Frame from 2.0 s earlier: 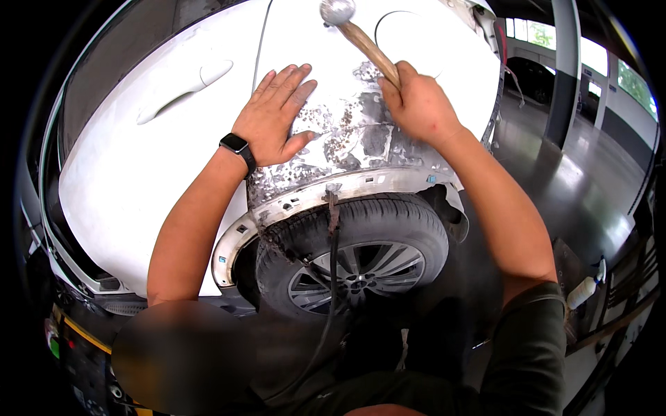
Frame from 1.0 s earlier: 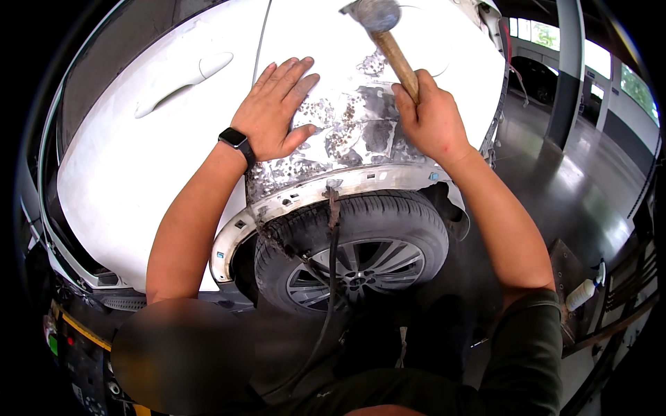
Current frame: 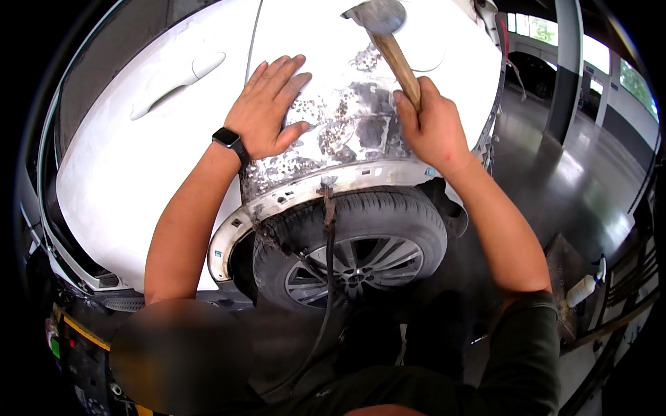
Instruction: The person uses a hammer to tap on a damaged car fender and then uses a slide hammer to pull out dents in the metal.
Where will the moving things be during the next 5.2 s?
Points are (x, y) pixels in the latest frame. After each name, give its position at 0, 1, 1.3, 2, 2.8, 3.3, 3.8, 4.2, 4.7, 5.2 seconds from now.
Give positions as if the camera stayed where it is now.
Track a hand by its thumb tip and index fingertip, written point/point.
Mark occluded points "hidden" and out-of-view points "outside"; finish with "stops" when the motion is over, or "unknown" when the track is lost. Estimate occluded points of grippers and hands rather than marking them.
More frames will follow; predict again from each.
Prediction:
wooden-handled body hammer: (398, 62) (388, 64) (390, 67) (418, 81) (473, 197) (501, 224) (496, 222) (498, 222) (500, 222) (492, 231)
right hand: (396, 100)/(413, 102) (400, 103)/(417, 103) (400, 107)/(417, 108) (417, 119)/(433, 122) (454, 218)/(453, 222) (482, 239)/(480, 240) (481, 241)/(478, 243) (483, 241)/(479, 243) (481, 239)/(477, 242) (475, 249)/(473, 250)

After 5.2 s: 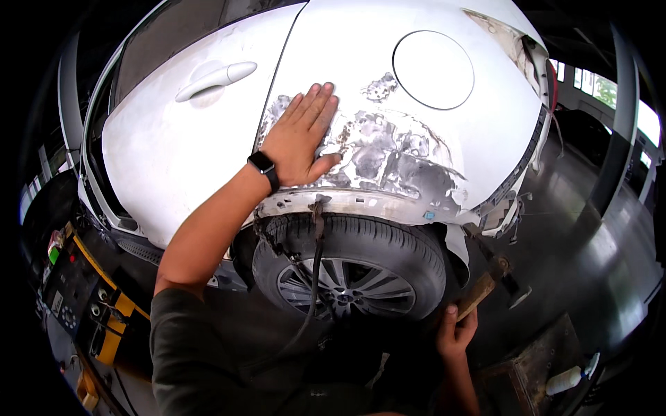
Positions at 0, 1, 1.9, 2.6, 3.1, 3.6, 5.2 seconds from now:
wooden-handled body hammer: (478, 291) (460, 301) (469, 293) (505, 312) (547, 365) (552, 360) (551, 345)
left hand: (331, 147)/(331, 92) (352, 151)/(376, 99) (393, 152)/(415, 101) (421, 199)/(456, 159) (383, 155)/(411, 122) (376, 148)/(404, 118) (343, 149)/(370, 133)
right hand: (453, 305)/(452, 305) (438, 313)/(441, 309) (445, 309)/(445, 310) (482, 323)/(480, 324) (530, 382)/(547, 375) (540, 369)/(547, 363) (523, 338)/(539, 329)

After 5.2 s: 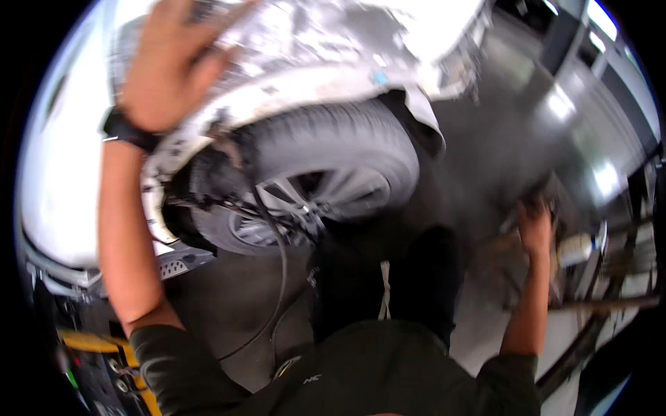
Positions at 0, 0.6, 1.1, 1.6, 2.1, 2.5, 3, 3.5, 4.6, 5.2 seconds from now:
wooden-handled body hammer: (549, 213) (541, 237) stops
slide hammer dent puller: hidden (405, 305) (401, 306) (408, 318) (358, 359) (368, 381) (391, 350) (375, 365) (385, 374) (402, 374)
right hand: (520, 209)/(532, 197) (412, 292)/(418, 297) (401, 292)/(402, 294) (408, 295)/(402, 298) (298, 314)/(302, 351) (258, 378)/outside (298, 362)/(392, 399) (203, 92)/(199, 132) (215, 97)/(200, 175) outside

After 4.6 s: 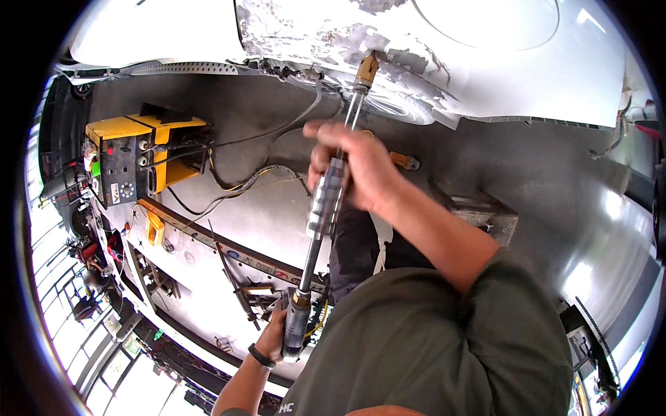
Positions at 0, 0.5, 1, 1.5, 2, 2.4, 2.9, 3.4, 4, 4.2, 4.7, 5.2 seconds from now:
slide hammer dent puller: (324, 210) (330, 214) (331, 212) (338, 217) (324, 205) (320, 211) (330, 208) (318, 192) (318, 196) (317, 197) (327, 195) (329, 198)
left hand: (289, 311)/(301, 305) (291, 308)/(295, 296) (294, 311)/(302, 302) (291, 312)/(297, 303) (290, 306)/(302, 301) (288, 302)/(305, 303) (289, 304)/(303, 301) (263, 284)/(267, 285) (290, 287)/(303, 288) (286, 287)/(304, 291) (287, 289)/(303, 290) (282, 285)/(292, 285)
right hand: (319, 139)/(306, 144) (298, 223)/(295, 226) (300, 219)/(295, 222) (305, 229)/(303, 231) (291, 212)/(288, 216) (315, 120)/(308, 123) (299, 209)/(295, 205) (300, 195)/(308, 178) (297, 195)/(307, 186) (288, 201)/(294, 195) (287, 209)/(287, 207) (300, 204)/(309, 188)

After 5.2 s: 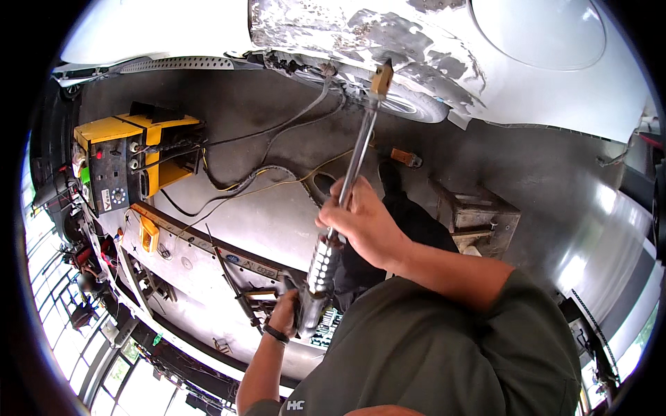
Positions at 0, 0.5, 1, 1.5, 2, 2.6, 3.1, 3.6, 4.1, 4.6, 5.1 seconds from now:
slide hammer dent puller: (342, 203) (335, 192) (330, 199) (328, 199) (321, 189) (338, 198) (349, 203) (349, 205) (356, 217) (349, 203) (352, 214)
left hand: (292, 293)/(302, 293) (298, 292)/(313, 292) (294, 296)/(309, 295) (287, 294)/(306, 293) (270, 296)/(276, 292) (297, 300)/(303, 297) (305, 301)/(318, 301) (313, 301)/(328, 302) (298, 305)/(302, 303) (303, 304)/(320, 302) (304, 305)/(327, 300)
right hand: (321, 216)/(329, 196) (317, 200)/(326, 188) (302, 217)/(306, 212) (308, 193)/(306, 194) (306, 202)/(311, 185) (324, 222)/(331, 207) (340, 224)/(346, 215) (332, 203)/(332, 203) (331, 235)/(330, 234) (326, 218)/(323, 216) (349, 136)/(342, 142)

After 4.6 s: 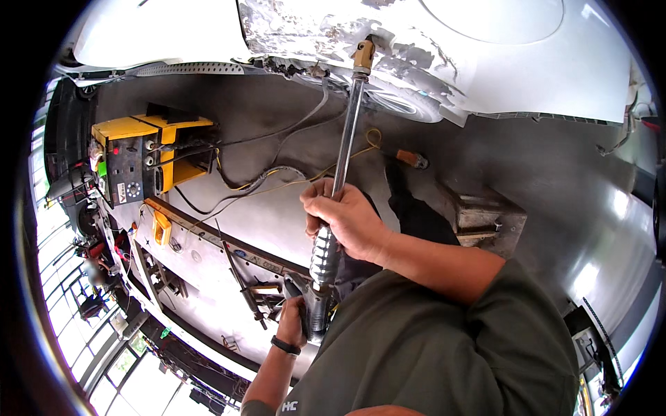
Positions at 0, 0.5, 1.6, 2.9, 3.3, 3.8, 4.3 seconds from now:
slide hammer dent puller: (337, 196) (336, 203) (350, 196) (351, 212) (345, 193) (339, 196) (351, 191)
left hand: (296, 295)/(313, 294) (295, 295)/(319, 291) (315, 287)/(330, 289) (289, 302)/(297, 299) (301, 296)/(303, 289) (305, 299)/(307, 300) (304, 294)/(313, 293)
right hand: (305, 203)/(303, 202) (322, 127)/(318, 133) (330, 224)/(337, 209) (320, 221)/(322, 223) (315, 212)/(317, 213) (313, 214)/(315, 215) (332, 164)/(329, 164)

